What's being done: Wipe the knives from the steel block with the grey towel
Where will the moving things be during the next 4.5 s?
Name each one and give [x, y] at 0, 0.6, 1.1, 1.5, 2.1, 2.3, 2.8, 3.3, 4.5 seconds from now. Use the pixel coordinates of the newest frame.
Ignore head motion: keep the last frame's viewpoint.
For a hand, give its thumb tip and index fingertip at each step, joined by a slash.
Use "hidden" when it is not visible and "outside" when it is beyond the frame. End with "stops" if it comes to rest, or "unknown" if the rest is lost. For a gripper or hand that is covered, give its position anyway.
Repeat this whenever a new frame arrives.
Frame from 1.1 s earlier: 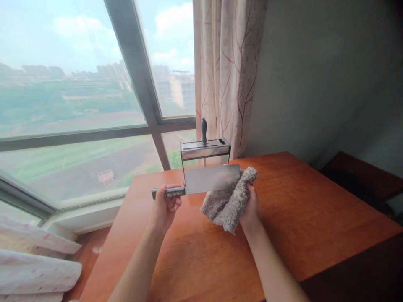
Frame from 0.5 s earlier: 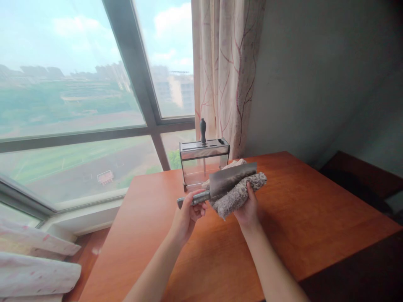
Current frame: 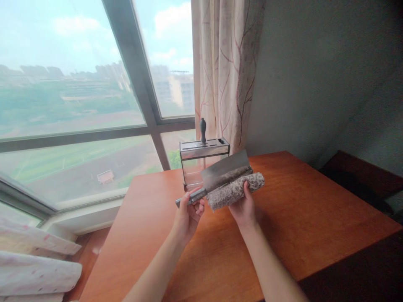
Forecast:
steel cleaver with dark handle: [217, 174] [211, 170] [224, 179] [224, 180] [217, 178] [219, 177] [222, 176] [226, 178] [226, 179]
grey fluffy towel: [234, 190] [231, 190] [223, 196] [243, 189] [234, 193] [234, 194] [240, 185] [236, 190] [242, 189]
left hand: [191, 194]/[200, 190] [185, 192]/[194, 189] [196, 194]/[206, 194] [194, 193]/[204, 192] [188, 191]/[195, 193] [188, 191]/[197, 191] [194, 193]/[204, 192] [199, 196]/[207, 196] [200, 197]/[208, 196]
right hand: [247, 182]/[239, 175] [242, 184]/[236, 177] [228, 188]/[222, 183] [253, 179]/[247, 172] [235, 201]/[235, 187] [231, 203]/[231, 187] [240, 187]/[244, 178] [234, 188]/[229, 183] [245, 182]/[237, 178]

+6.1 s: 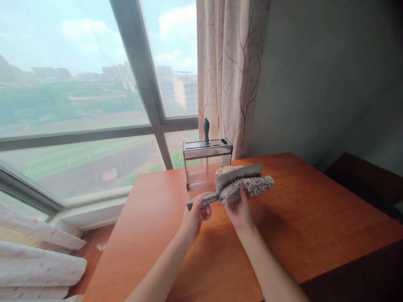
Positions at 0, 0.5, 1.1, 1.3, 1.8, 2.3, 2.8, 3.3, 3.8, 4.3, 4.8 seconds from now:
steel cleaver with dark handle: [229, 178] [227, 178] [232, 179] [232, 180] [232, 177] [224, 184] [227, 179] [223, 183] [201, 180] [184, 190] [189, 179]
grey fluffy towel: [242, 188] [235, 191] [249, 187] [250, 189] [242, 189] [259, 186] [240, 190] [258, 187] [240, 185] [220, 201] [232, 191]
left hand: [203, 196]/[211, 195] [202, 196]/[209, 195] [207, 198]/[215, 196] [207, 199]/[215, 196] [206, 197]/[215, 196] [195, 194]/[203, 193] [204, 197]/[213, 195] [192, 191]/[200, 193] [170, 182]/[173, 188] [155, 182]/[158, 187] [155, 177]/[160, 182]
right hand: [240, 186]/[236, 183] [227, 195]/[221, 192] [243, 183]/[242, 180] [243, 183]/[240, 180] [234, 185]/[229, 183] [254, 181]/[249, 176] [232, 186]/[226, 185] [250, 180]/[246, 177] [226, 188]/[231, 179] [221, 197]/[215, 193] [234, 188]/[226, 182]

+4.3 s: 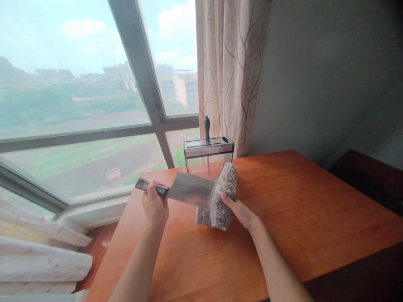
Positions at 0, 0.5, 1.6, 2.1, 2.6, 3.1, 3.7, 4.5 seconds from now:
steel cleaver with dark handle: [185, 189] [190, 177] [190, 187] [184, 183] [193, 186] [192, 191] [200, 199] [204, 212]
grey fluffy towel: [221, 200] [233, 190] hidden [222, 196] [228, 195] [228, 211] [223, 213] [220, 210]
left hand: [156, 180]/[159, 186] [155, 176]/[161, 181] [158, 181]/[164, 186] [150, 182]/[154, 186] [163, 180]/[170, 186] [168, 162]/[174, 170] [189, 160]/[194, 167] [200, 165]/[201, 175]
right hand: [222, 195]/[217, 191] [236, 187]/[227, 181] unknown

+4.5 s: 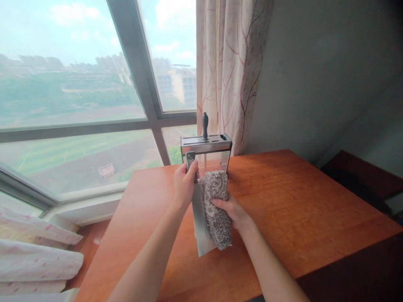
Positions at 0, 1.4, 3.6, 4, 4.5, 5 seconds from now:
steel cleaver with dark handle: [200, 211] [202, 223] [192, 183] [195, 178] [214, 175] [227, 173]
grey fluffy towel: [217, 209] [217, 206] [229, 198] [229, 192] [247, 184] [236, 188]
left hand: [197, 163]/[198, 174] [206, 170]/[205, 179] [158, 178]/[167, 184] [159, 176]/[169, 183] [186, 184]/[192, 188] [206, 195]/[211, 191]
right hand: [212, 201]/[208, 194] [212, 199]/[210, 192] [238, 183]/[216, 179] [238, 183]/[227, 175] [257, 179]/[248, 171] [242, 181]/[231, 176]

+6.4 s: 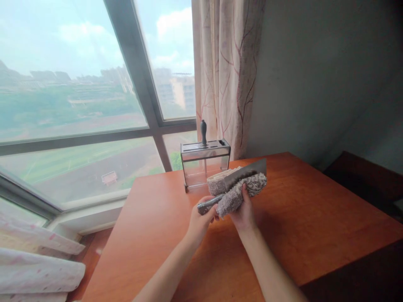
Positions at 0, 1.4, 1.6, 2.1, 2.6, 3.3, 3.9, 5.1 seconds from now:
steel cleaver with dark handle: [235, 177] [194, 175] [190, 181] [202, 187] [197, 191] [200, 199] [197, 201] [198, 196]
grey fluffy towel: [237, 192] [189, 191] [180, 197] [191, 202] [186, 206] [164, 198] stops
left hand: [219, 204]/[218, 202] [177, 187]/[178, 182] [171, 188]/[174, 181] [182, 191]/[188, 187] [165, 196]/[189, 184] [154, 188]/[161, 181] stops
right hand: [243, 185]/[234, 180] [211, 202]/[204, 204] [225, 200]/[218, 211] [218, 205]/[218, 219] [215, 210]/[214, 229] [220, 209]/[219, 227] [219, 211]/[220, 233] [223, 201]/[224, 223]

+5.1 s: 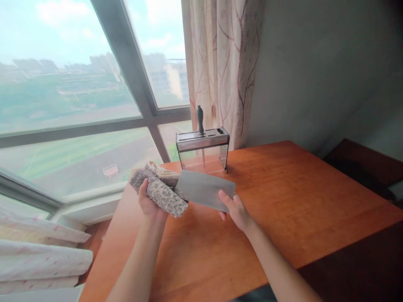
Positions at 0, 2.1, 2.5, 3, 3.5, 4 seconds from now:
steel cleaver with dark handle: [195, 187] [207, 178] [202, 183] [196, 197] [198, 188] [196, 190]
grey fluffy towel: [159, 190] hidden [180, 193] [170, 192] [168, 192] [167, 193]
right hand: [222, 191]/[223, 213] [236, 183]/[235, 196] [220, 195]/[222, 212] [211, 212]/[212, 217] [219, 201]/[221, 218] [217, 204]/[222, 217]

